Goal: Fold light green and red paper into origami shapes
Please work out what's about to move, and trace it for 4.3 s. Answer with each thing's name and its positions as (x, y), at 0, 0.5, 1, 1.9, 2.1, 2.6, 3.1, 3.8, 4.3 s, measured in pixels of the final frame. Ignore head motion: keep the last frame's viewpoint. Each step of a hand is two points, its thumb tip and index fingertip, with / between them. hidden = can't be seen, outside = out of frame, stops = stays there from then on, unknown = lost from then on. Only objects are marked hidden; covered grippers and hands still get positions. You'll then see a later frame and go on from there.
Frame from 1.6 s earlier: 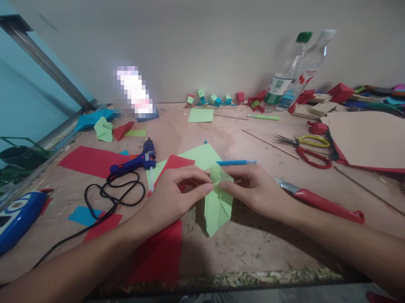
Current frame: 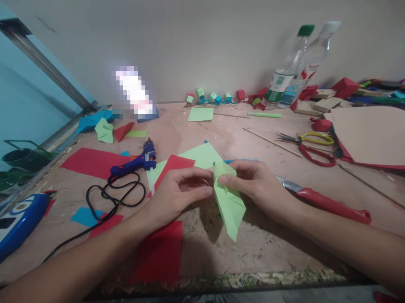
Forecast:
folded light green origami paper: (229, 199) (231, 198) (229, 197) (225, 212) (225, 212) (226, 203) (221, 218) (219, 201) (206, 191)
left hand: (217, 190)/(218, 181) (220, 193)/(216, 180) (220, 195)/(215, 184) (224, 196)/(217, 191) (222, 196)/(217, 191) (218, 190)/(212, 189) (214, 193)/(209, 200) (215, 188)/(207, 188) (206, 178)/(193, 173)
right hand: (217, 179)/(218, 181) (214, 188)/(217, 179) (210, 191)/(215, 186) (219, 190)/(216, 196) (218, 192)/(218, 198) (216, 184)/(220, 197) (214, 195)/(214, 204) (217, 183)/(216, 187) (215, 179)/(219, 178)

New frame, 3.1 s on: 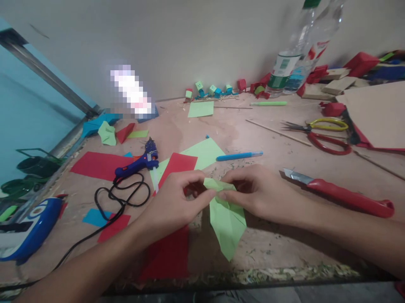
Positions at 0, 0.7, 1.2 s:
folded light green origami paper: (226, 215) (223, 198) (208, 188)
left hand: (217, 190)/(213, 197) (218, 185)/(210, 186) (208, 175)/(195, 171)
right hand: (217, 192)/(218, 201) (220, 180)/(219, 184) (217, 176)/(222, 175)

